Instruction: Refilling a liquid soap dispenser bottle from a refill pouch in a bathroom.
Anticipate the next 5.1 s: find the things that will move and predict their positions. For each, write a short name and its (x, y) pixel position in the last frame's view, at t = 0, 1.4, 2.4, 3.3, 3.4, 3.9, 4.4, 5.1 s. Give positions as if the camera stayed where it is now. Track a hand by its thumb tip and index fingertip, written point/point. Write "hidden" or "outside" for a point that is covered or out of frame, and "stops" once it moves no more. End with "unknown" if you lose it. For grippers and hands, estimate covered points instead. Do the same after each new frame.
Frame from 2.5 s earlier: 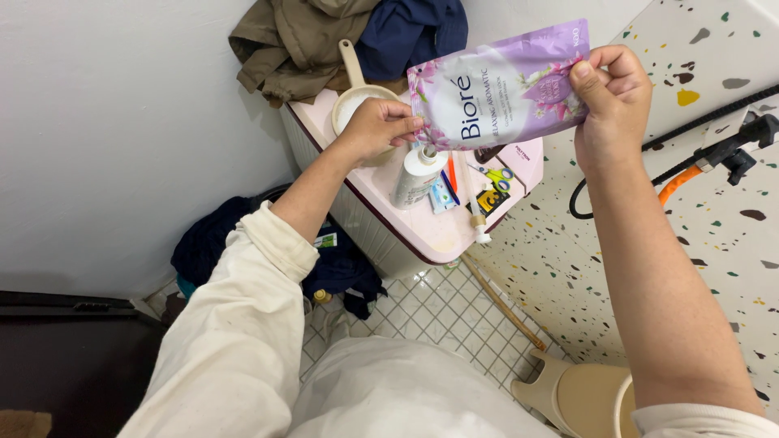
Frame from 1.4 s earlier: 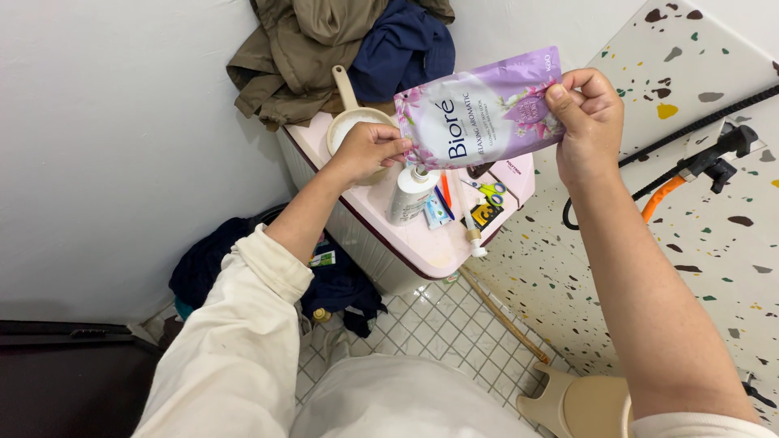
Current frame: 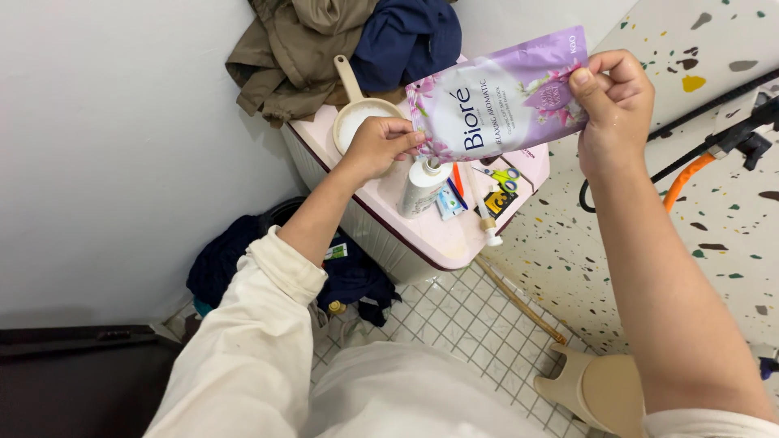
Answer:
purple Bioré soap refill pouch: (498, 99) (488, 98) (487, 97) (485, 97) (485, 99) (486, 110) (498, 107) (506, 103)
left hand: (422, 137)/(422, 141) (413, 139)/(417, 139) (417, 142)/(421, 142) (417, 139)/(420, 140) (417, 138)/(420, 139) (415, 141)/(419, 141) (418, 136)/(421, 139) (420, 128)/(426, 123)
right hand: (577, 70)/(588, 73) (567, 67)/(578, 69) (561, 63)/(574, 66) (561, 69)/(575, 72) (561, 71)/(576, 76) (560, 91)/(573, 96) (576, 89)/(589, 95) (590, 86)/(601, 94)

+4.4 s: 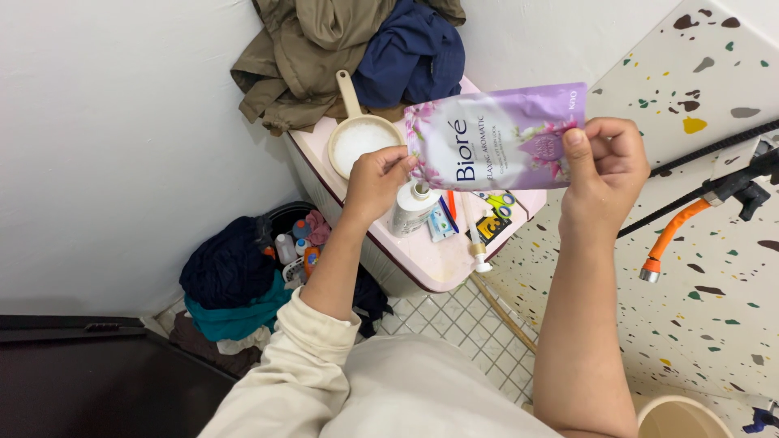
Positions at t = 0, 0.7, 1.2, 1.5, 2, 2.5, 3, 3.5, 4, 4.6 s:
left hand: (415, 160)/(418, 163) (418, 153)/(424, 147) (417, 155)/(423, 150) (417, 159)/(423, 156) (415, 157)/(422, 154) (416, 159)/(422, 156) (413, 157)/(420, 155) (412, 157)/(421, 155) (413, 158)/(418, 161) (410, 160)/(415, 160)

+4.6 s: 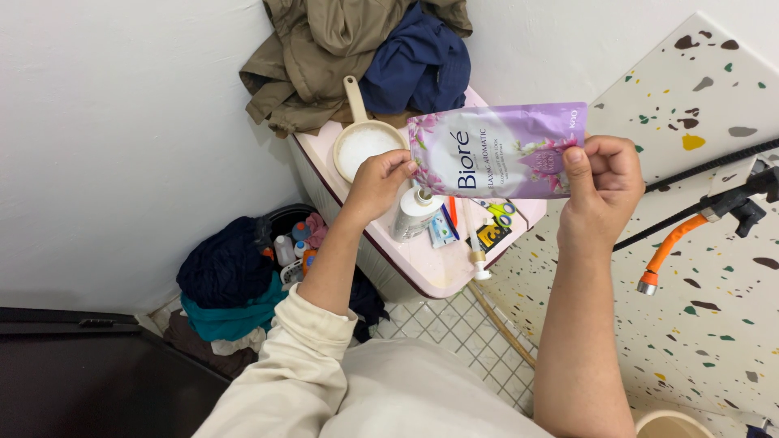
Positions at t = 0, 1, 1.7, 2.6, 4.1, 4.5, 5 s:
purple Bioré soap refill pouch: (495, 152) (492, 154) (494, 153) (493, 150) (504, 139) stops
left hand: (414, 165)/(418, 166) (414, 165)/(416, 170) (415, 164)/(418, 164) (414, 167)/(416, 166) (432, 149)/(432, 144) (434, 151)/(435, 141) (434, 154)/(440, 139)
right hand: (571, 148)/(585, 154) (567, 147)/(582, 155) (571, 145)/(582, 152) (568, 140)/(580, 150) (583, 127)/(594, 135) (585, 125)/(597, 130) (583, 119)/(596, 127)

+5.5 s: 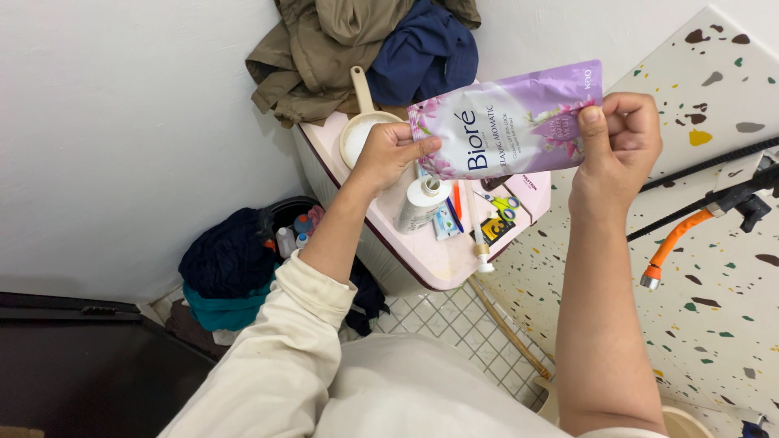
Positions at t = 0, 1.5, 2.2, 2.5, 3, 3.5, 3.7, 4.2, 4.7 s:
purple Bioré soap refill pouch: (505, 123) (498, 120) (490, 117) stops
left hand: (437, 144)/(441, 137) (425, 151)/(433, 142) (420, 150)/(427, 147) stops
right hand: (589, 105)/(601, 116) (576, 99)/(589, 102) (566, 103)/(579, 97) (550, 112)/(582, 87) (555, 110)/(582, 94) (556, 111)/(585, 107) (557, 110)/(587, 105) (559, 113)/(594, 94) (580, 126)/(614, 81)

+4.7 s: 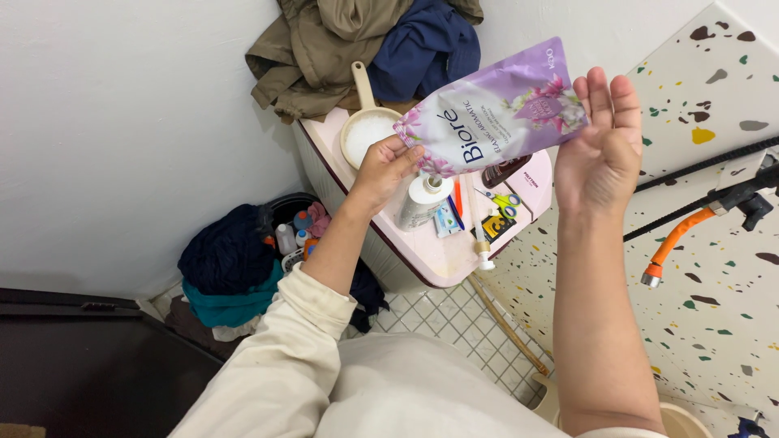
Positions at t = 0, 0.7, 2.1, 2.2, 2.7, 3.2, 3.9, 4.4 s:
right hand: (585, 126)/(621, 81) (565, 140)/(583, 92) (557, 136)/(559, 117) (557, 137)/(559, 117) (557, 135)/(559, 118) (527, 143)/(536, 124) (505, 157)/(502, 148) (511, 157)/(506, 146)

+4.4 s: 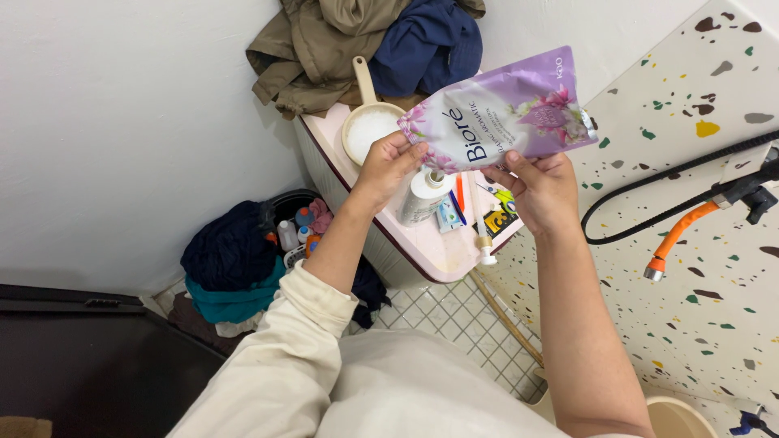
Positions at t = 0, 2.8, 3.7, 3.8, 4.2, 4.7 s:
left hand: (424, 146)/(431, 140) outside (431, 161)/(434, 145) (430, 158)/(434, 146) (431, 157)/(431, 158) (433, 156)/(430, 160)

